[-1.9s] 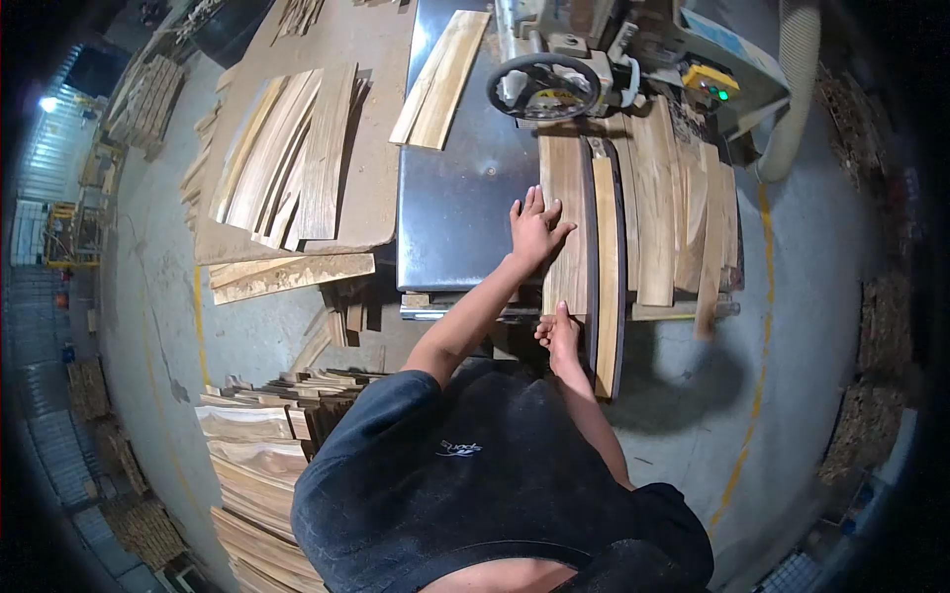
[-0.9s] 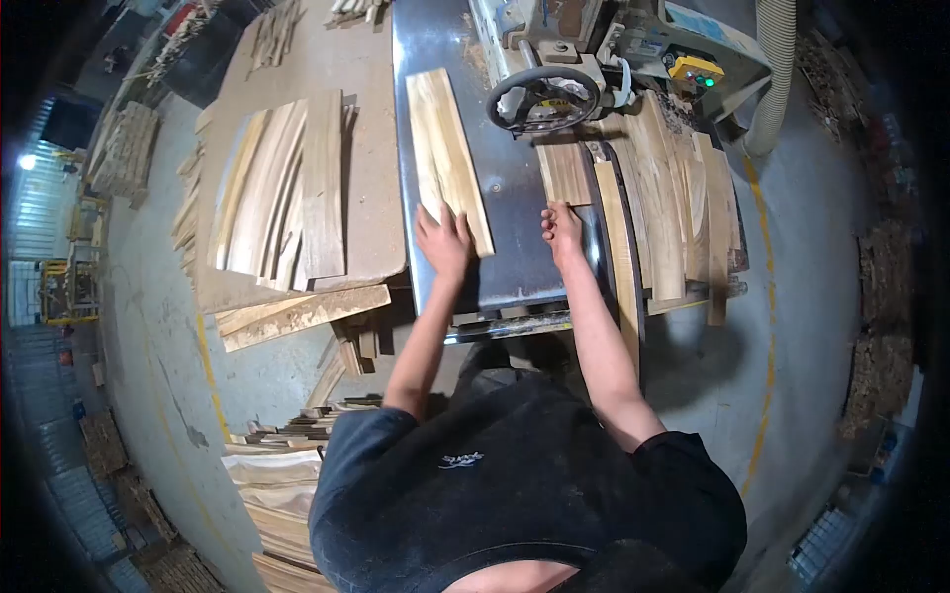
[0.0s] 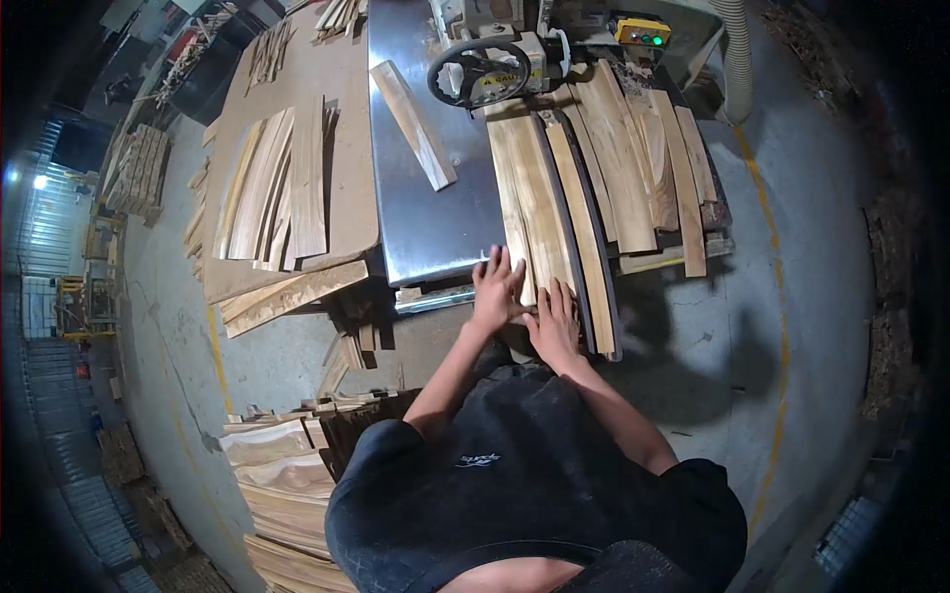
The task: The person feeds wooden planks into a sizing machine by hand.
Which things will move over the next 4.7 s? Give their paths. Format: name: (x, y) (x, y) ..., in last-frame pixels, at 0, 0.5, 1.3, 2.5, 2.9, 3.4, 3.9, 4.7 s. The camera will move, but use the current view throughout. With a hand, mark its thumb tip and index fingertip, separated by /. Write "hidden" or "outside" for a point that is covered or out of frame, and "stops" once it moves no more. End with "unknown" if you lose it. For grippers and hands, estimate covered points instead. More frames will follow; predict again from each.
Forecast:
pale cracked plank: (531, 211) (506, 164) (496, 130) hidden hidden hidden hidden hidden
narrow wooden plank: (413, 123) (413, 123) (417, 178) (530, 176) (522, 152) (505, 131) hidden hidden
long brown plank: (307, 175) (307, 175) (307, 175) (307, 175) (308, 167) (356, 207) (473, 241) (516, 237)
left hand: (528, 309)/(520, 261) (494, 199)/(479, 165) (450, 262)/(424, 242) (497, 180)/(489, 160) (324, 219)/(295, 214) (366, 241)/(381, 227) (510, 319)/(487, 286) (522, 303)/(506, 280)
right hand: (530, 318)/(545, 291) (502, 258)/(531, 226) (469, 209)/(478, 214) (548, 231)/(535, 248) (545, 189)/(529, 204) (485, 205)/(478, 212) (524, 317)/(513, 318) (542, 333)/(547, 310)

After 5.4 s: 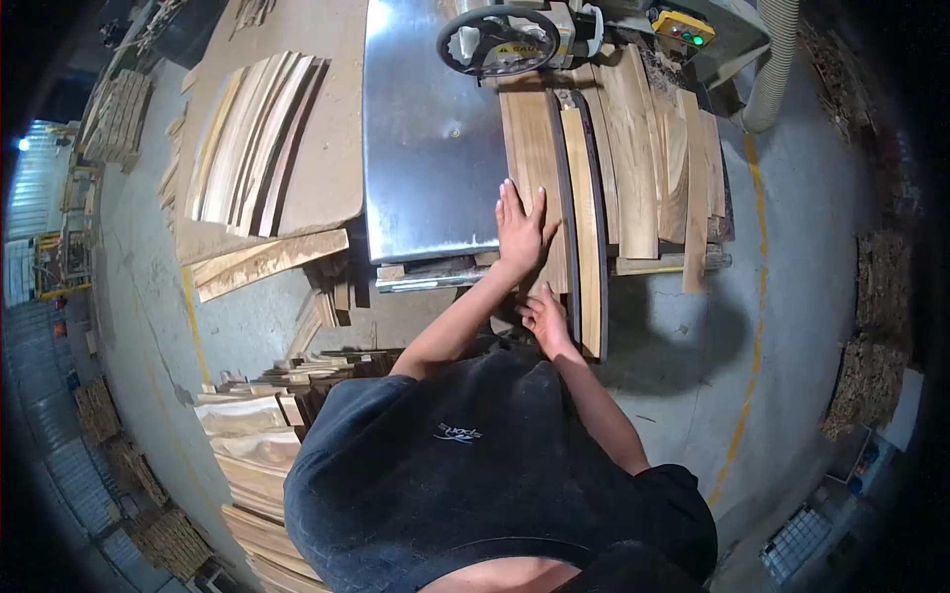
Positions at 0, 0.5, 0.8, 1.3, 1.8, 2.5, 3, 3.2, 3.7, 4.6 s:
long brown plank: (533, 185) (526, 137) (518, 123) hidden hidden hidden hidden hidden hidden hidden
wide yellowish plank: (218, 139) (218, 139) (218, 139) (216, 132) (217, 139) (233, 178) (321, 138) (352, 160) (523, 211) (519, 129)
stack of wooden planks: (260, 142) (260, 142) (260, 142) (260, 142) (272, 134) (289, 126) (295, 141) stops
left hand: (558, 227)/(544, 193) (537, 129)/(524, 104) (397, 87)/(400, 79) (211, 136)/(194, 156) (207, 147)/(196, 172) (221, 180)/(227, 198) (361, 148)/(312, 131) (357, 160)/(353, 150) (516, 270)/(479, 239) (501, 126)/(474, 105)
right hand: (543, 286)/(527, 293) (542, 193)/(525, 213) (541, 158)/(528, 178) (536, 180)/(535, 166) (494, 137)/(505, 150) (454, 170)/(462, 180) (470, 211)/(472, 208) (481, 264)/(478, 259) (539, 315)/(526, 320) (534, 177)/(518, 202)

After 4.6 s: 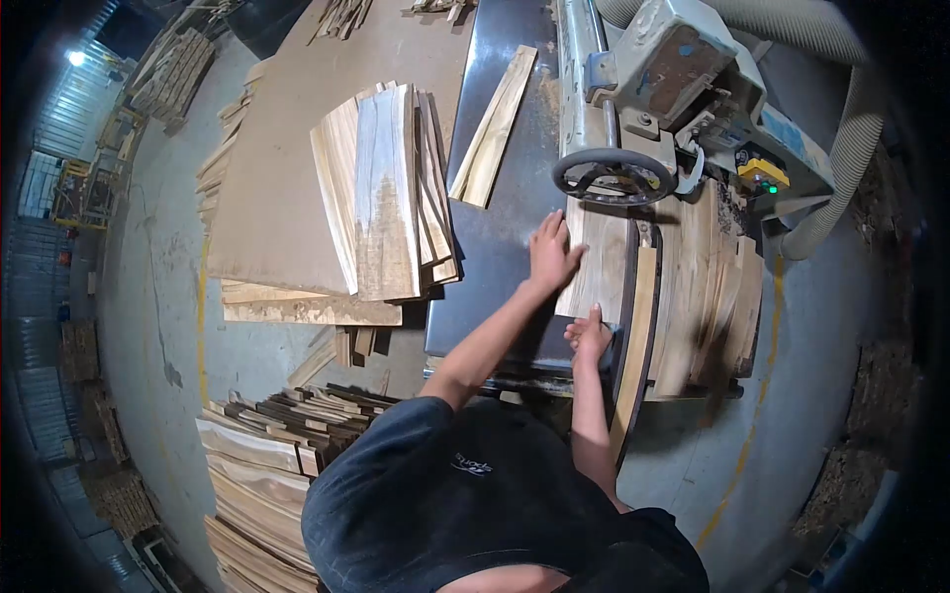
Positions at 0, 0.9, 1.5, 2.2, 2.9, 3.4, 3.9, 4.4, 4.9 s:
wide yellowish plank: (597, 255) (595, 209) hidden hidden hidden hidden hidden hidden hidden
pale split tapered plank: (493, 125) (515, 221) (514, 233) (522, 242) (527, 248) (527, 228) (538, 247) (508, 237) (516, 247)
narrow yellow wood strip: (637, 344) (637, 344) (637, 344) (639, 318) (635, 322) (493, 291) (509, 254) (497, 275) (493, 263)
left hand: (582, 250)/(561, 219) (513, 299)/(510, 295) (511, 328)/(509, 319) (523, 348)/(505, 311) (497, 319)/(488, 299) (517, 310)/(480, 263) (512, 273)/(508, 254) (495, 274)/(496, 270) (486, 275)/(489, 269)
right hand: (598, 304)/(577, 323) (578, 296)/(574, 294) (510, 336)/(508, 324) (612, 348)/(635, 337) (631, 346)/(640, 338) (531, 282)/(532, 272) (524, 323)/(535, 305) (482, 323)/(498, 298) (514, 338)/(521, 304)

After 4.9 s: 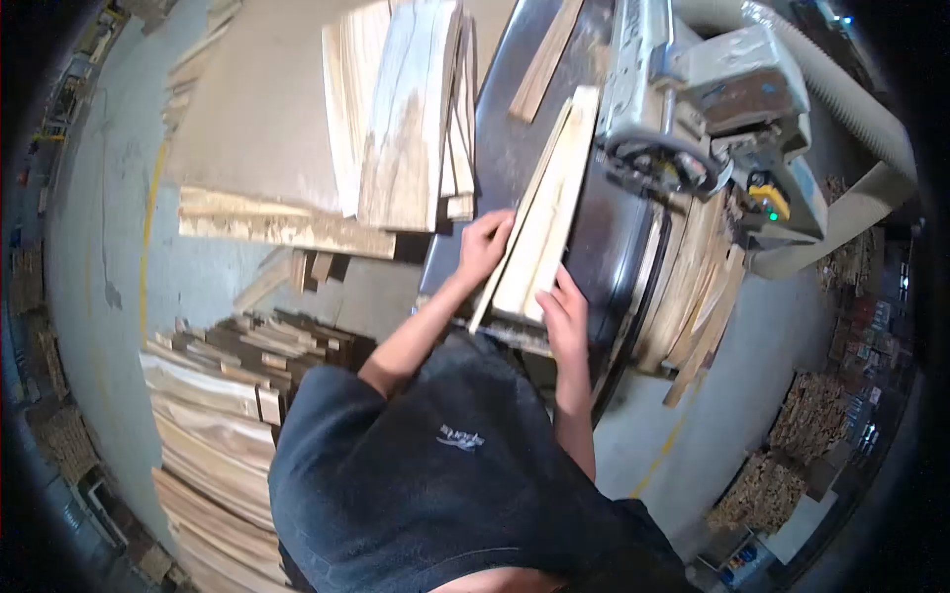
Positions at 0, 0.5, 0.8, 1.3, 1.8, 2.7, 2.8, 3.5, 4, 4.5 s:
pale split tapered plank: (552, 200) (591, 90) (523, 66) (541, 72) (427, 88) (410, 77) (416, 83) outside outside outside
narrow yellow wood strip: (521, 211) (527, 238) (532, 216) (531, 222) (540, 187) (562, 208) stops
left hand: (510, 221)/(512, 216) (522, 233)/(522, 232) (521, 233)/(521, 231) (520, 234)/(520, 231) (520, 236)/(519, 235) (524, 250)/(521, 226) (517, 263)/(514, 246) (522, 243)/(520, 220) stops
right hand: (539, 295)/(547, 260) (594, 196)/(576, 168) (525, 149)/(513, 133) (557, 158)/(540, 153) (430, 163)/(437, 156) (464, 193)/(460, 182) (468, 225)/(459, 204) (479, 40)/(469, 37) outside outside

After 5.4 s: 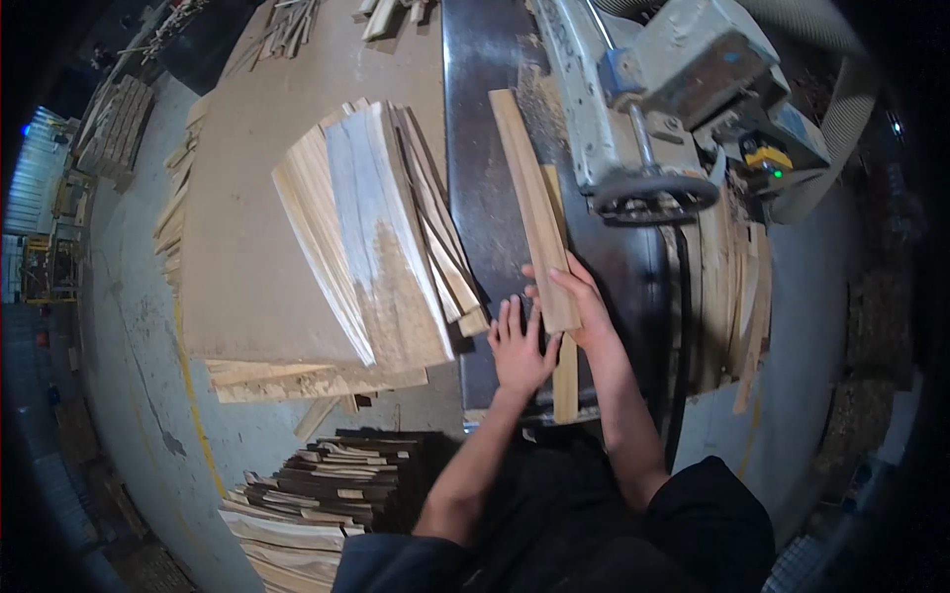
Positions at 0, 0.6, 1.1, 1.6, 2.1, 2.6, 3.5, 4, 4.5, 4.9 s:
narrow yellow wood strip: (564, 319) (570, 324) (565, 363) (576, 352) (584, 350) (579, 339) (570, 302) (569, 323) (631, 344) (687, 357)
narrow brown wood strip: (534, 208) (580, 320) (581, 327) (565, 330) (574, 332) (623, 338) (643, 253) (658, 260) hidden hidden
pale wooden plank: hidden hidden hidden (536, 125) (536, 125) (536, 125) (496, 72) (563, 268) (590, 342) (653, 385)
left hand: (555, 336)/(534, 308) (569, 394)/(555, 374) (568, 423)/(566, 408) (585, 417)/(578, 399) (589, 415)/(578, 395) (582, 418)/(559, 410) (501, 140)/(468, 125) (535, 348)/(515, 332) (582, 364)/(549, 339) (629, 408)/(611, 383)
right hand: (557, 267)/(540, 254) (600, 430)/(616, 408) (605, 426)/(611, 412) (586, 426)/(586, 402) (589, 422)/(583, 403) (622, 438)/(630, 424) (631, 271)/(628, 272) (564, 362)/(582, 331) (634, 435)/(630, 427) (672, 445)/(671, 438)

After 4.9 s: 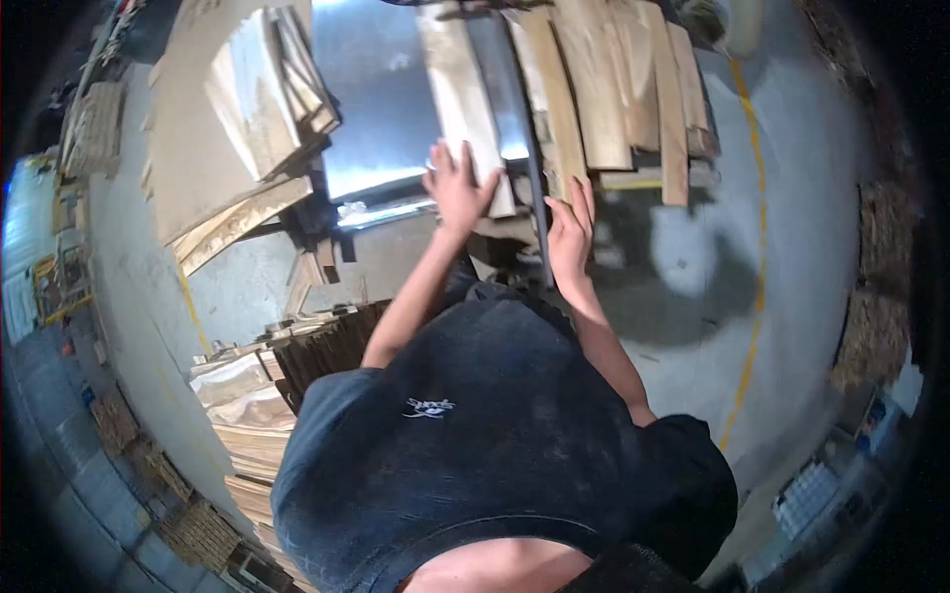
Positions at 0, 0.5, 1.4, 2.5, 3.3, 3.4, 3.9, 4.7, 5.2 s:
pale wooden plank: (465, 107) (472, 58) (456, 18) hidden hidden hidden hidden hidden hidden
wide gray-stained plank: (263, 92) (263, 92) (263, 96) (473, 90) (437, 28) (435, 23) (418, 8) hidden hidden
wide pinkish plank: hidden hidden hidden (257, 91) (240, 94) (244, 94) (327, 130) (459, 88) (447, 46)
left hand: (498, 173)/(463, 144) (486, 67)/(469, 52) (283, 149)/(269, 165) (493, 111)/(455, 86) (254, 101)/(241, 118) (269, 100)/(251, 114) (370, 158)/(349, 152) (478, 118)/(433, 90) (333, 53)/(308, 47)
right hand: (559, 211)/(550, 198) (479, 146)/(495, 111) (406, 89)/(424, 67) (503, 170)/(487, 190) (490, 54)/(477, 71) (480, 49)/(470, 61) (413, 248)/(421, 181) (499, 169)/(484, 192) (488, 79)/(482, 104)

